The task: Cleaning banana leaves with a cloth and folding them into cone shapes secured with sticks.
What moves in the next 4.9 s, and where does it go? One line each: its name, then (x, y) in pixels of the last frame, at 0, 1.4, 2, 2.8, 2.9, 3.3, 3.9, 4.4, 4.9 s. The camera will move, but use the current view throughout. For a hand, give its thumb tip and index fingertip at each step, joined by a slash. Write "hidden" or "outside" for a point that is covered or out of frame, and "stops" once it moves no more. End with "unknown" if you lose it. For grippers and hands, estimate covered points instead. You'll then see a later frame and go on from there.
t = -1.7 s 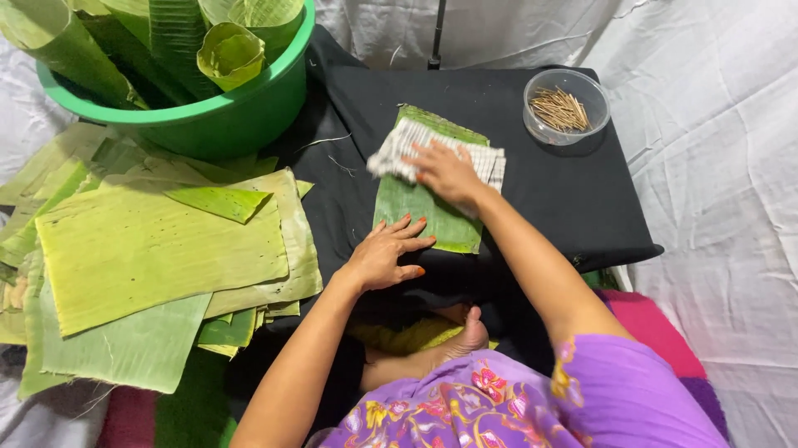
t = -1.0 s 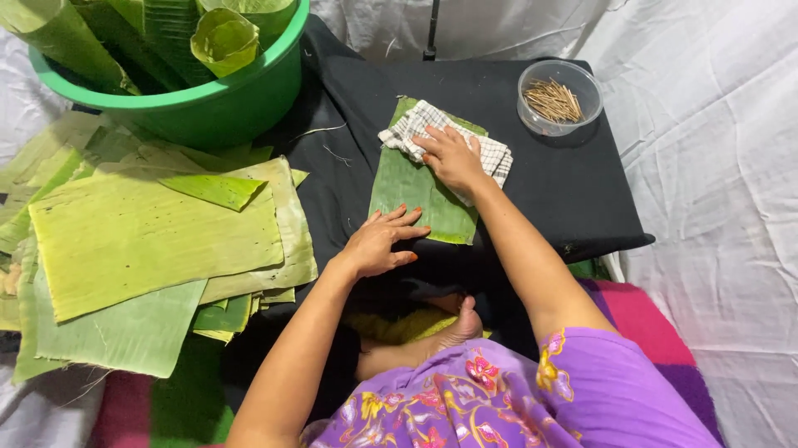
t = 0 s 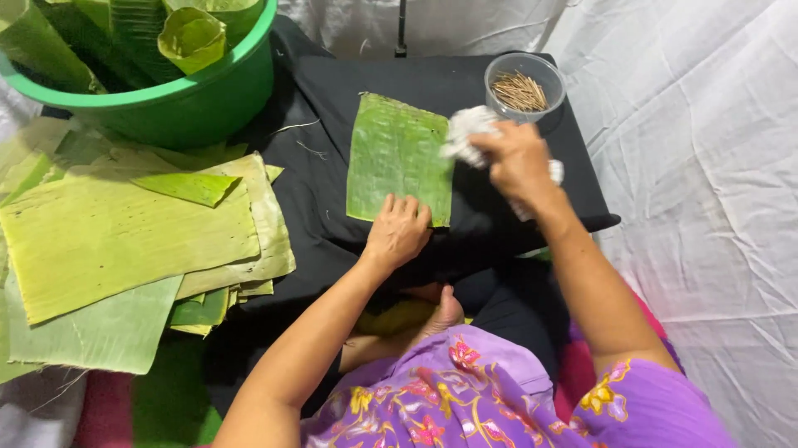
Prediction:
banana leaf piece: (399, 159) (426, 196) (426, 196) (426, 196) (426, 196) (426, 196) (428, 198) (426, 196) (410, 153)
white checked cloth: (496, 152) (504, 163) (542, 161) (551, 176) stops
left hand: (429, 227)/(423, 207) (404, 211)/(370, 167) (379, 191)/(362, 165) (408, 148)/(410, 150) (405, 144)/(408, 148) (397, 133)/(388, 140) (365, 169)/(359, 167) (365, 148)/(364, 153) (335, 148)/(332, 140)
right hand: (492, 148)/(467, 143) (497, 155)/(479, 141) (524, 151)/(512, 142) (421, 187)/(421, 161) (421, 188)/(422, 163) (420, 186)/(420, 161) (420, 187)/(420, 162) (421, 184)/(422, 162) (466, 122)/(469, 110)

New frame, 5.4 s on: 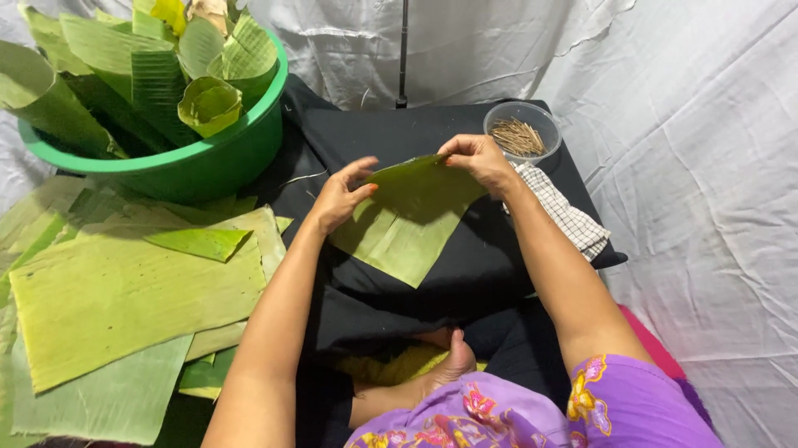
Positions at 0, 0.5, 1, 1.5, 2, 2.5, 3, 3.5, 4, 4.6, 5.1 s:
banana leaf piece: (411, 214) (409, 209) (409, 205) (403, 203) (403, 201) (495, 89) (444, 153) (427, 178) (425, 191) (419, 182) (426, 168)
white checked cloth: (564, 215) (564, 215) (564, 215) (564, 215) (564, 215) (564, 215) (564, 215) (564, 215) (546, 205) (517, 196) (558, 192)
thin banana leaf strip: hidden hidden hidden hidden (314, 157) (312, 176) (326, 152) stops
left hand: (378, 191)/(377, 159) (378, 184)/(390, 174) (375, 182)/(384, 178) (383, 180)/(386, 167) (318, 163)/(323, 165) (308, 162)/(292, 138) (374, 175)/(376, 168) (361, 186)/(365, 180) (369, 205)/(363, 184) (351, 193)/(361, 180) (358, 166)/(360, 169)
right hand: (441, 166)/(433, 156) (418, 169)/(413, 163) (415, 155)/(413, 147) (405, 154)/(401, 149) (426, 144)/(424, 141) (553, 26)/(554, 21) (464, 81)/(466, 80) (484, 156)/(484, 145) (533, 181)/(531, 167) (497, 181)/(503, 183) (490, 169)/(480, 178)

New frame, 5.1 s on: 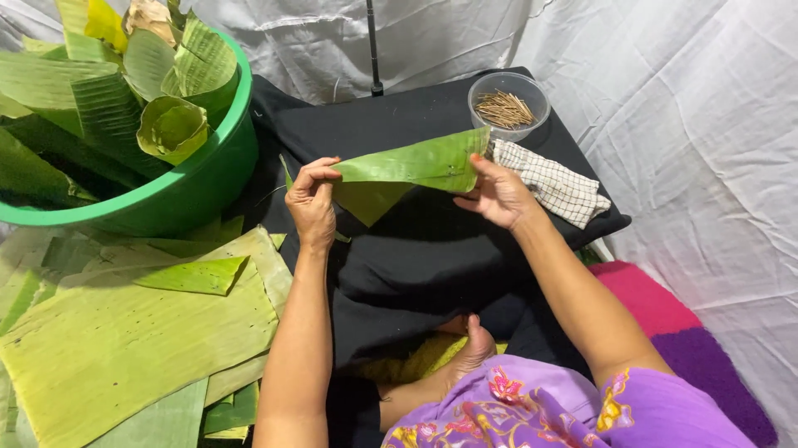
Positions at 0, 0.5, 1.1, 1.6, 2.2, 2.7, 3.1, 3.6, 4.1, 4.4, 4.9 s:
banana leaf piece: (409, 169) (416, 202) (435, 150) (453, 226) (423, 183) (443, 208) (444, 229) (425, 175) (425, 216) stops
left hand: (337, 173)/(340, 176) (337, 205)/(350, 200) (332, 178)/(341, 163) (365, 193)/(365, 190) (369, 189)/(367, 174) (391, 221)/(393, 216) (406, 239)/(412, 231) (365, 187)/(367, 185) (381, 215)/(381, 191) (376, 204)/(394, 190) (383, 208)/(390, 186)
right hand: (476, 153)/(467, 162) (465, 221)/(469, 198) (463, 176)/(452, 148) (480, 178)/(477, 161) (466, 134)/(465, 118) (505, 201)/(493, 184) (472, 216)/(489, 184) (465, 204)/(471, 179) (466, 238)/(457, 216) (478, 157)/(460, 184) (448, 186)/(444, 179)

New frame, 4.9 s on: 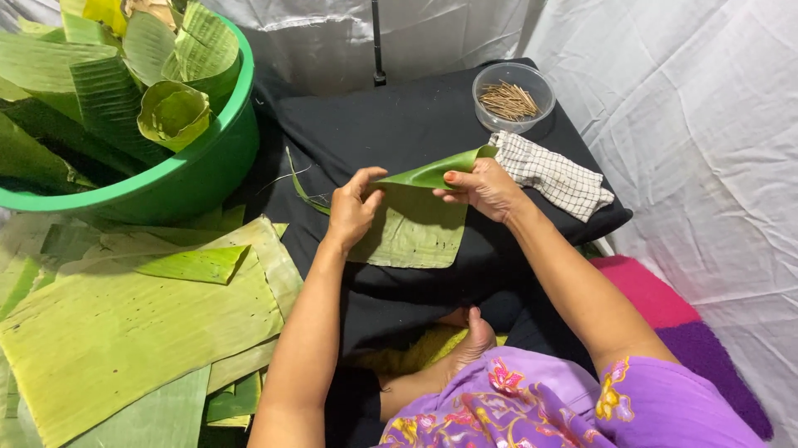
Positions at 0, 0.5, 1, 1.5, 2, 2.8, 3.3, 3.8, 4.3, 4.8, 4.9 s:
banana leaf piece: (418, 209) (415, 211) (415, 156) (424, 177) (392, 145) (396, 159) (383, 159) (388, 149) (393, 142) (390, 157) (390, 169)
left hand: (381, 197)/(388, 175) (372, 196)/(357, 169) (407, 207)/(391, 147) (417, 240)/(421, 201) (397, 218)/(392, 204) (404, 187)/(377, 155) (385, 177)/(365, 154) (381, 168)/(389, 153) (408, 188)/(401, 154) (390, 183)/(339, 125) (393, 184)/(347, 128)
right hand: (446, 176)/(442, 169) (438, 200)/(435, 197) (404, 207)/(406, 207) (436, 189)/(437, 187) (392, 206)/(387, 168) (400, 206)/(407, 183) (429, 169)/(422, 154) (438, 175)/(437, 154) (444, 177)/(446, 157) (436, 181)/(434, 165) (437, 174)/(424, 174)

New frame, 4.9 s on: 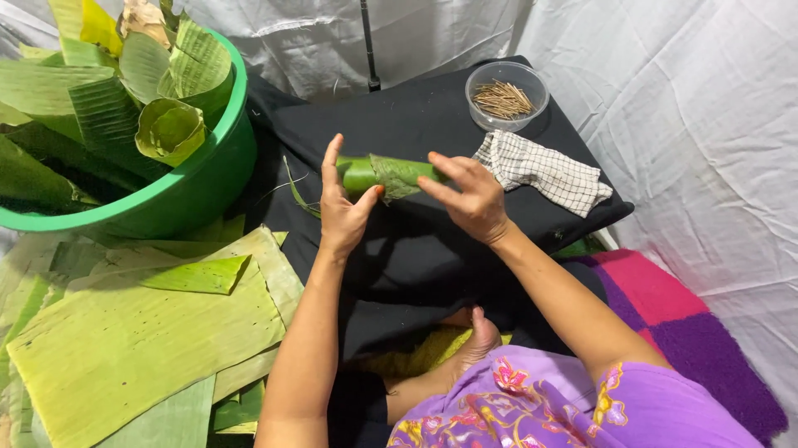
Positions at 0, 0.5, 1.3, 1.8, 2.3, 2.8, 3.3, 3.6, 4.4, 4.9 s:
banana leaf piece: (384, 175) (381, 200) (400, 201) (394, 141) (354, 148) (393, 170) (390, 152) (403, 153) (397, 179) (355, 159)
left hand: (388, 190)/(340, 137) (373, 186)/(364, 164) (396, 219)/(408, 171) (416, 199)/(388, 172) (359, 168)/(368, 172) (361, 184)/(402, 196) (356, 176)/(406, 186) (389, 190)/(386, 172) (408, 205)/(389, 159) (380, 188)/(362, 184)
right hand: (430, 178)/(417, 180) (422, 194)/(407, 200) (419, 243)/(409, 211) (406, 194)/(420, 153) (388, 216)/(383, 193) (412, 191)/(404, 165) (402, 182)/(398, 164) (409, 171)/(414, 151) (419, 198)/(409, 188) (387, 197)/(392, 116)

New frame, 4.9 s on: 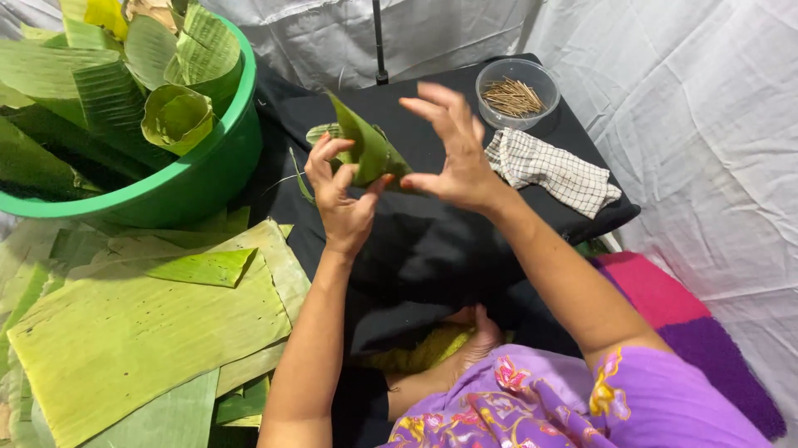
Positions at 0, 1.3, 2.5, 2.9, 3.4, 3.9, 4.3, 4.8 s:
banana leaf piece: (364, 149) (451, 112) (435, 90) (434, 93) (452, 77) (457, 102) (458, 103) (464, 109)
small wooden stick: hidden hidden hidden hidden (517, 66) (487, 103) (476, 111) (475, 115)
left hand: (389, 180)/(371, 175) (461, 123)/(455, 115) (434, 93)/(429, 88) (432, 97)/(427, 93) (455, 76)/(449, 72) (463, 104)/(459, 100) (467, 107)/(463, 100) (464, 107)/(458, 105)
right hand: (396, 188)/(404, 106) (501, 124)/(497, 109) (502, 104)/(503, 100) (503, 104)/(508, 97) (529, 69)/(524, 67) (496, 105)/(491, 96) (484, 116)/(480, 109) (479, 119)/(479, 113)

